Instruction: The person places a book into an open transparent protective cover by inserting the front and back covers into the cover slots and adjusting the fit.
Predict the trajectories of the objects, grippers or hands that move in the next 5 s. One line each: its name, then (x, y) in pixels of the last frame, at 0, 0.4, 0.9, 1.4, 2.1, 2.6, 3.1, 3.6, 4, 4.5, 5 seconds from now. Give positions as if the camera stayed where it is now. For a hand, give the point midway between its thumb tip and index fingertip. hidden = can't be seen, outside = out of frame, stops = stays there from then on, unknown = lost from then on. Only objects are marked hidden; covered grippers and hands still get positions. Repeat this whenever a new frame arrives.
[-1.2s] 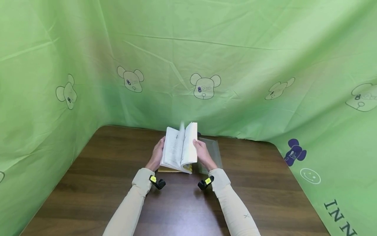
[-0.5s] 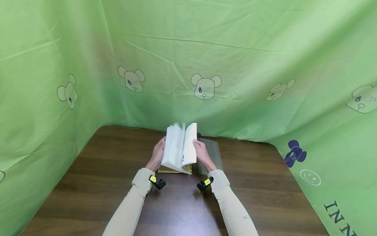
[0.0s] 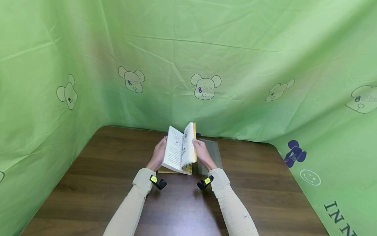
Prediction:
left hand: (169, 138) (169, 140) (168, 141) (167, 145) (172, 144) (192, 140) (195, 139) (201, 145) (204, 149) (203, 153) (201, 156)
right hand: (194, 141) (194, 141) (197, 141) (202, 143) (205, 144) (200, 141) (198, 145) (210, 161) unknown

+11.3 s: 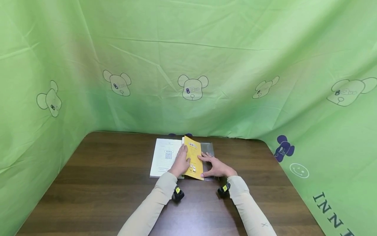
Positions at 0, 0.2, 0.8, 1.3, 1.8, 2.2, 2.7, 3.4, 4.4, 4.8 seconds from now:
left hand: (192, 153) (192, 153) (196, 154) (197, 156) (195, 159) (195, 161) (196, 161) (195, 160) (194, 157) (192, 155)

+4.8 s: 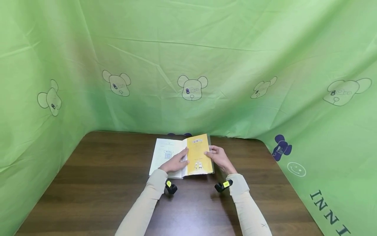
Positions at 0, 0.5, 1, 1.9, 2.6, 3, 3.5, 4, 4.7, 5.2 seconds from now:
yellow paperback book: (183, 157) (181, 156) (176, 157) (171, 160) (169, 159) (169, 159) (175, 161) (183, 162) (187, 162) (188, 163)
transparent plastic book cover: (206, 155) (199, 152) (191, 152) (180, 155) (172, 158) (169, 159) (175, 161) (184, 162) (187, 162) (188, 163)
left hand: (192, 156) (189, 150) (197, 144) (183, 141) (167, 148) (161, 158) (169, 163) (178, 166) (182, 165) (183, 166)
right hand: (209, 152) (203, 147) (197, 143) (183, 146) (177, 151) (178, 155) (184, 157) (192, 158) (197, 157) (204, 155)

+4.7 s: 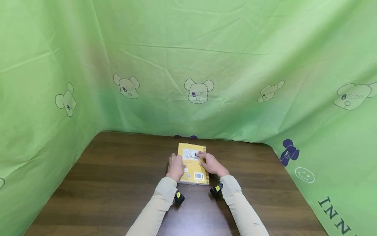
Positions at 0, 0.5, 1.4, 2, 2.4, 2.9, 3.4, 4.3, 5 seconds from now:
yellow paperback book: (193, 164) (193, 165) (192, 162) (191, 158) (186, 152) (189, 148) (192, 142) (192, 145) (189, 152)
transparent plastic book cover: (193, 164) (193, 165) (193, 162) (191, 158) (186, 152) (189, 148) (192, 142) (192, 145) (189, 152)
left hand: (187, 167) (188, 167) (186, 164) (188, 160) (202, 154) (198, 152) (195, 149) (184, 141) (180, 151)
right hand: (203, 159) (209, 157) (207, 154) (207, 148) (205, 141) (202, 135) (202, 138) (210, 139) (207, 143)

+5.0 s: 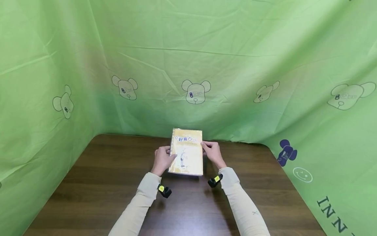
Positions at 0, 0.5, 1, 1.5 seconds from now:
left hand: (178, 152) (175, 156) (178, 160) unknown
right hand: (205, 143) (203, 151) (201, 154) unknown

